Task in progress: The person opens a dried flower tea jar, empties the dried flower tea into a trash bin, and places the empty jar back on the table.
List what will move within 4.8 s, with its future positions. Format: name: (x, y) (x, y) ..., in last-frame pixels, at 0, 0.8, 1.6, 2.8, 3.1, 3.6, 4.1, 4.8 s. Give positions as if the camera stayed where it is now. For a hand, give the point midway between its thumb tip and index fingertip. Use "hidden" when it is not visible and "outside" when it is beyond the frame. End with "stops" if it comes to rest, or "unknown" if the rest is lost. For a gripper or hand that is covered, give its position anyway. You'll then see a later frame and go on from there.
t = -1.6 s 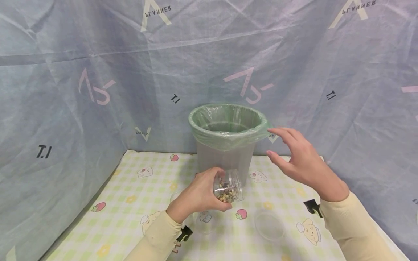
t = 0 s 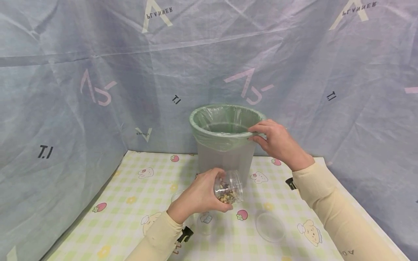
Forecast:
clear plastic tea jar: (228, 187) (228, 185) (220, 174) (210, 116) (208, 104) (211, 94) (214, 100) (213, 107)
left hand: (229, 191) (230, 188) (222, 178) (212, 120) (209, 109) (211, 99) (213, 104) (213, 107)

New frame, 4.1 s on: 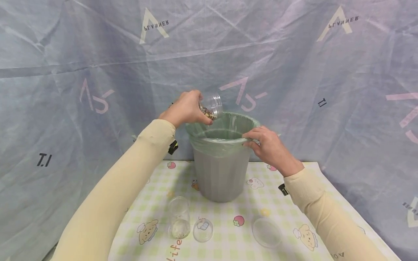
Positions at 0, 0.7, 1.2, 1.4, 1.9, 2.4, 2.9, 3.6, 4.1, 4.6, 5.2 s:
clear plastic tea jar: (209, 107) (209, 113) (210, 114) (210, 114) (211, 115) (211, 114) (212, 114) (214, 116) (215, 117) stops
left hand: (208, 110) (208, 113) (209, 114) (209, 114) (207, 112) (207, 112) (208, 111) (211, 113) (214, 113) (216, 115) (219, 119)

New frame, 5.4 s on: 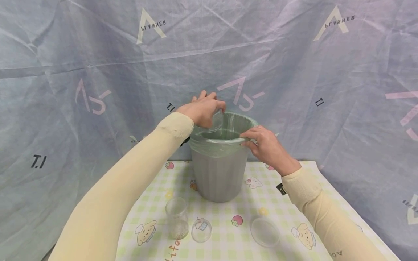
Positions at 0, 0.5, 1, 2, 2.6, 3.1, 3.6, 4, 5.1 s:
clear plastic tea jar: (214, 118) (215, 115) (209, 112) (204, 107) (207, 114) (211, 133) (217, 170) (228, 190) (237, 221)
left hand: (217, 118) (214, 113) (204, 109) (202, 110) (207, 116) (212, 135) (221, 171) (231, 192) (237, 222)

